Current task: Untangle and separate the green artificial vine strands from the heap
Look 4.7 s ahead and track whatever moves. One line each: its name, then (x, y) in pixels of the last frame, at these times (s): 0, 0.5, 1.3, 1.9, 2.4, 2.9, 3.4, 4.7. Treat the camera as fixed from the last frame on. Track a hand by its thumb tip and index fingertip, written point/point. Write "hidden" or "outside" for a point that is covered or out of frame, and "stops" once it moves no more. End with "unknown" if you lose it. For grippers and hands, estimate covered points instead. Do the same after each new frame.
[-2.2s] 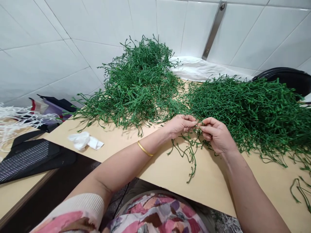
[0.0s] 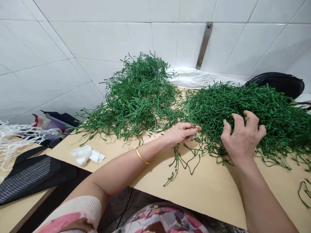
tangled bunch of green vine strands: (190, 148) (189, 151) (193, 146) (188, 143) (192, 147) (196, 149) (196, 147) (197, 145)
left hand: (199, 130)/(201, 133) (200, 138)/(195, 143) (195, 129)/(195, 131) (187, 118)/(181, 120) (196, 127)/(192, 130) (199, 137)/(189, 140) (193, 134)/(192, 140) (197, 134)/(197, 136)
right hand: (226, 123)/(231, 115) (197, 136)/(194, 127) (205, 129)/(202, 134) (211, 131)/(207, 130) (226, 126)/(224, 120) (231, 120)/(221, 122) (201, 129)/(198, 134) (208, 127)/(205, 125)

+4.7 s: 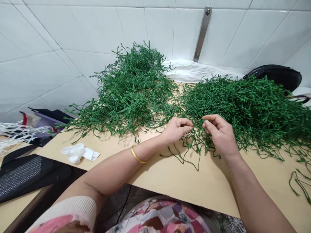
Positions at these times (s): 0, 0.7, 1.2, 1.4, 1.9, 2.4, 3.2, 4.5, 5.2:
left hand: (194, 129)/(194, 131) (192, 129)/(193, 131) (188, 130)/(189, 134) (188, 129)/(189, 132) (189, 130)/(190, 134) (188, 131)/(190, 132) (191, 133)/(189, 134) (195, 136)/(195, 139) (192, 121)/(190, 123)
right hand: (205, 122)/(203, 119) (194, 129)/(188, 127) (196, 129)/(190, 128) (196, 128)/(191, 126) (194, 129)/(189, 126) (193, 130)/(189, 129) (195, 131)/(193, 132) (197, 128)/(200, 137) (193, 129)/(192, 128)

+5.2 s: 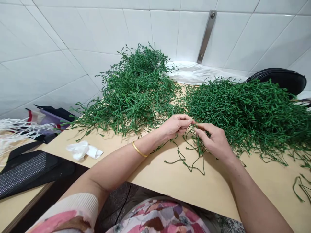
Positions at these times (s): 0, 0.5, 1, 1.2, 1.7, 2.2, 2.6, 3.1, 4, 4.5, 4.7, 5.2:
tangled bunch of green vine strands: (195, 141) (196, 141) (197, 141) (196, 141) (196, 145) (195, 144) (194, 143) (193, 145) (192, 147) (192, 146) (195, 145) (194, 143)
left hand: (195, 122)/(194, 124) (195, 127)/(193, 127) (195, 125)/(190, 125) (191, 124)/(188, 125) (195, 129)/(192, 132) (196, 130)/(194, 132) (196, 128)/(192, 129) (194, 127)/(191, 129) (201, 131)/(193, 133) (199, 132)/(192, 135) (201, 131)/(196, 135) (197, 123)/(187, 127)
right hand: (196, 130)/(195, 129) (207, 123)/(202, 126) (207, 123)/(203, 123) (210, 122)/(204, 122) (198, 129)/(191, 128) (197, 127)/(197, 133) (201, 125)/(195, 133) (195, 133)/(192, 123) (197, 130)/(194, 125) (196, 128)/(199, 134) (198, 124)/(202, 133) (221, 118)/(224, 116)

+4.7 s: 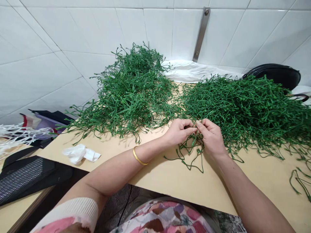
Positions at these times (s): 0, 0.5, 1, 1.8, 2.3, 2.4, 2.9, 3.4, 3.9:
left hand: (199, 130)/(193, 134) (194, 121)/(185, 126) (195, 124)/(188, 128) (196, 126)/(189, 131) (197, 130)/(191, 134) (196, 128)/(191, 132) (200, 131)/(193, 136) (191, 118)/(189, 122) (193, 119)/(189, 123)
right hand: (195, 122)/(200, 131) (218, 115)/(221, 113) (186, 134)/(189, 120) (196, 128)/(191, 122) (199, 132)/(195, 124) (198, 130)/(193, 123) (196, 124)/(200, 134) (226, 115)/(227, 108) (195, 128)/(192, 126)

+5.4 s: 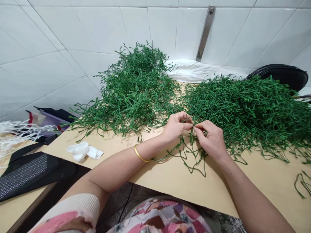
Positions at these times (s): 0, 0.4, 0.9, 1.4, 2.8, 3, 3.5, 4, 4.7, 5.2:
single green vine strand: hidden hidden hidden hidden (173, 162) (174, 160) (176, 161) (180, 159) (179, 159) (177, 154)
left hand: (194, 127)/(192, 123) (192, 127)/(192, 123) (191, 129)/(193, 125) (191, 126)/(191, 120) (191, 130)/(193, 120) (191, 129)/(192, 120) (192, 130)/(193, 123) (192, 122)/(189, 119) (197, 123)/(193, 123) (185, 114)/(185, 117)
right hand: (196, 128)/(195, 131) (196, 129)/(195, 130) (199, 128)/(194, 127) (203, 125)/(198, 121) (196, 132)/(190, 125) (197, 129)/(189, 124) (198, 132)/(193, 131) (211, 118)/(211, 125) (196, 123)/(196, 128) (192, 129)/(192, 137)

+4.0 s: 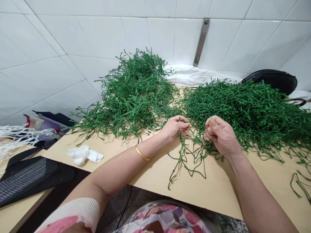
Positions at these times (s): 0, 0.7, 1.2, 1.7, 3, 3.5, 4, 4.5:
tangled bunch of green vine strands: (193, 150) (192, 151) (191, 153) (191, 153) (203, 154) (203, 154) (193, 155) (162, 118)
single green vine strand: (179, 161) (179, 160) (177, 156) (180, 136) (296, 180) hidden hidden hidden
left hand: (190, 125)/(187, 122) (195, 126)/(191, 126) (184, 116)/(183, 120) (178, 110)/(181, 114) outside/(299, 146) unknown
right hand: (208, 120)/(208, 127) (194, 125)/(194, 131) (190, 131)/(190, 139) (211, 123)/(208, 117) unknown

